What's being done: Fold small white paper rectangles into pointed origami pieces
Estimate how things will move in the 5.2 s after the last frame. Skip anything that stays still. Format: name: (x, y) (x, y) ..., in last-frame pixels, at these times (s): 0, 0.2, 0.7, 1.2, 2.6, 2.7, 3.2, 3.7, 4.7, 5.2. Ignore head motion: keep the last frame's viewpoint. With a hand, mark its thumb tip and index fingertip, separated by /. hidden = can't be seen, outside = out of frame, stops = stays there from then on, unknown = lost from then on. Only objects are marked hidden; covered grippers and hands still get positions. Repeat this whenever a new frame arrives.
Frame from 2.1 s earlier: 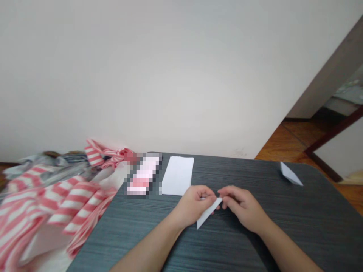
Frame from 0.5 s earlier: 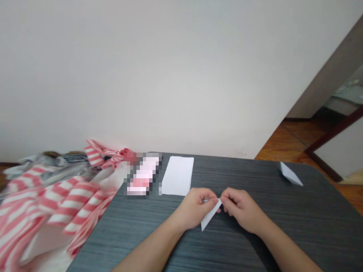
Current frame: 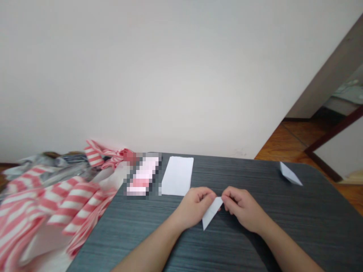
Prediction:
white folded origami paper: (212, 212) (211, 214) (213, 211) (213, 206) (217, 200) (217, 200) (219, 198) (216, 191) (216, 194) (215, 194)
left hand: (217, 196)/(219, 208) (218, 199)/(219, 209) (217, 197)/(218, 203) (216, 197)/(215, 203) (223, 208)/(220, 196) (222, 207)/(219, 194) (217, 198)/(217, 187) (211, 190)/(210, 178) (218, 195)/(218, 193) (220, 200)/(217, 198)
right hand: (223, 198)/(225, 209) (222, 200)/(224, 210) (223, 196)/(227, 208) (221, 196)/(224, 207) (218, 199)/(219, 199) (219, 199)/(219, 198) (223, 195)/(216, 187) (227, 194)/(218, 190) (223, 193)/(228, 203) (223, 194)/(228, 204)

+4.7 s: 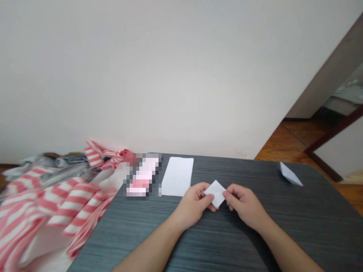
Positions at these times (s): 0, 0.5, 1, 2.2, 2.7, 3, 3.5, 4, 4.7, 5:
white folded origami paper: (216, 194) (215, 194) (216, 193) (221, 204) (222, 204) (217, 196) (216, 202) (216, 200) (215, 208) (215, 211)
left hand: (218, 195)/(218, 193) (220, 200)/(217, 198) (219, 199)/(217, 196) (220, 210)/(219, 213) (221, 210)/(218, 213) (220, 203)/(218, 202) (220, 197)/(219, 207) (219, 194)/(218, 205) (216, 194)/(215, 204) (216, 195)/(214, 205)
right hand: (223, 193)/(228, 203) (223, 194)/(228, 204) (224, 194)/(229, 205) (224, 193)/(227, 203) (224, 192)/(229, 202) (223, 195)/(229, 206) (221, 198)/(228, 210) (223, 196)/(230, 208) (221, 201)/(231, 212) (221, 202)/(229, 213)

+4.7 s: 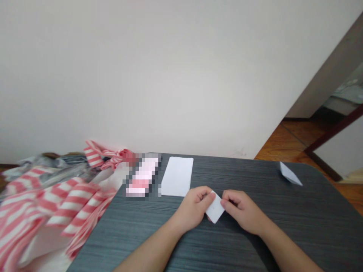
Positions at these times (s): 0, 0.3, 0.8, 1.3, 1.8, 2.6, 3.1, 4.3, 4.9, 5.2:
white folded origami paper: (215, 209) (215, 211) (218, 197) (218, 194) (217, 195) (215, 200) (215, 203) (218, 199) (220, 201) (222, 201)
left hand: (216, 195)/(215, 204) (216, 195)/(215, 205) (215, 190)/(217, 199) (217, 192)/(217, 197) (217, 192)/(216, 198) (216, 193)/(214, 199) (218, 195)/(217, 201) (218, 195)/(216, 200) (217, 196)/(220, 204) (220, 205)/(223, 205)
right hand: (221, 201)/(231, 212) (221, 203)/(229, 213) (226, 193)/(234, 204) (225, 193)/(232, 204) (223, 195)/(230, 205) (220, 209)/(218, 203) (221, 203)/(221, 208) (221, 202)/(218, 208) (223, 194)/(223, 199) (224, 193)/(226, 200)

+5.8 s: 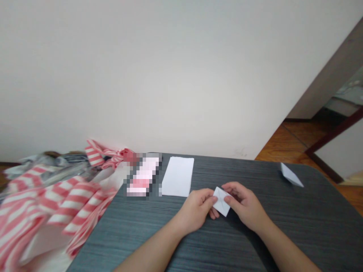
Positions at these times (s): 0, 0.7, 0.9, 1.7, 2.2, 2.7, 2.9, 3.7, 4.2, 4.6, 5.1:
right hand: (224, 197)/(222, 190) (224, 197)/(223, 202) (225, 196)/(226, 205) (229, 192)/(221, 192) (225, 197)/(225, 205) (224, 196)/(226, 205) (224, 197)/(226, 207) (220, 201)/(225, 212) (225, 195)/(230, 207) (226, 194)/(231, 206) (223, 198)/(224, 206)

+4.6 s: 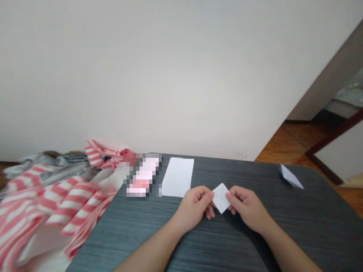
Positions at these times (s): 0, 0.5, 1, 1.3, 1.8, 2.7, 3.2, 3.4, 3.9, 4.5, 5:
white folded origami paper: (221, 198) (223, 201) (222, 205) (219, 201) (218, 199) (218, 194) (219, 198) (222, 203) (222, 206) (219, 203) (217, 204)
left hand: (215, 192)/(216, 204) (216, 194)/(215, 206) (220, 199)/(217, 209) (217, 195)/(213, 207) (214, 193)/(212, 204) (211, 188)/(211, 197) (210, 188)/(211, 200) (214, 191)/(214, 204) (213, 190)/(219, 202) (219, 196)/(218, 203) (219, 197)/(217, 204)
right hand: (225, 195)/(230, 207) (222, 199)/(224, 207) (219, 202)/(222, 214) (221, 199)/(227, 210) (224, 195)/(229, 209) (227, 193)/(231, 206) (230, 192)/(223, 192) (229, 198)/(223, 194) (226, 197)/(219, 196) (224, 198)/(218, 193) (223, 201)/(216, 195)

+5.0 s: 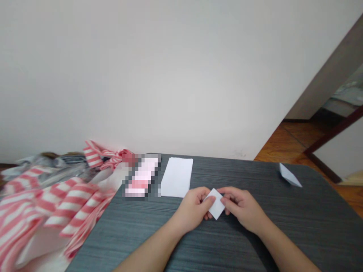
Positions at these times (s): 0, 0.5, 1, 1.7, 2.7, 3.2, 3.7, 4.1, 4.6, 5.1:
white folded origami paper: (216, 204) (214, 204) (213, 200) (214, 195) (214, 195) (214, 195) (214, 196) (214, 196) (212, 197) (215, 195)
right hand: (222, 200)/(215, 195) (221, 202)/(217, 196) (220, 205)/(217, 205) (222, 197)/(223, 203) (222, 198)/(224, 210) (222, 198)/(225, 212) (221, 199)/(224, 213) (221, 198)/(224, 212) (220, 201)/(223, 212) (222, 198)/(225, 211)

